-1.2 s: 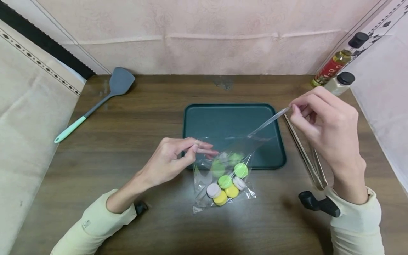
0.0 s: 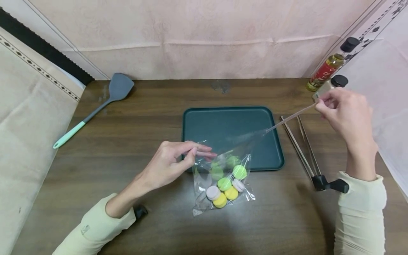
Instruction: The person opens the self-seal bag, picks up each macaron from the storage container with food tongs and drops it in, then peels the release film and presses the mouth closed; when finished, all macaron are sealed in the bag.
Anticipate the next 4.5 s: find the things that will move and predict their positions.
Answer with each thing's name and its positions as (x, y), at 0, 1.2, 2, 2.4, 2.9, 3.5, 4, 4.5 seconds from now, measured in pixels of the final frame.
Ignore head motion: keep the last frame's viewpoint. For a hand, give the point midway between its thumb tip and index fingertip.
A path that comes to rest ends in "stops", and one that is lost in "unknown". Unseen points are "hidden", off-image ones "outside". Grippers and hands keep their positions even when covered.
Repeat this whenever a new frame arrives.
thin clear release film strip: (291, 117) (283, 130) hidden hidden hidden hidden hidden hidden
left hand: (203, 152) (203, 151) (204, 148) (202, 145) (197, 144) (192, 154) (191, 156) (199, 150)
right hand: (321, 103) (283, 120) (247, 137) (245, 137) (249, 140) (253, 152) (253, 152) (258, 154)

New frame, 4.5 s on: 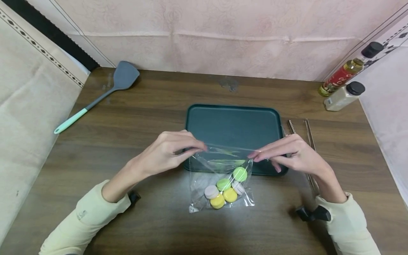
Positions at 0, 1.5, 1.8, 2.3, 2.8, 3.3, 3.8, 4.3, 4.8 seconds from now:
clear self-seal bag of macarons: (221, 179) (221, 182) (220, 181) (220, 181) (221, 180) (207, 188) (156, 175) (142, 143) (152, 131)
left hand: (202, 150) (201, 143) (202, 143) (201, 143) (201, 143) (182, 155) (120, 138) (118, 112) (136, 104)
right hand: (262, 159) (223, 156) (232, 156) (245, 159) (260, 158) (253, 180) (196, 159) (176, 117) (184, 107)

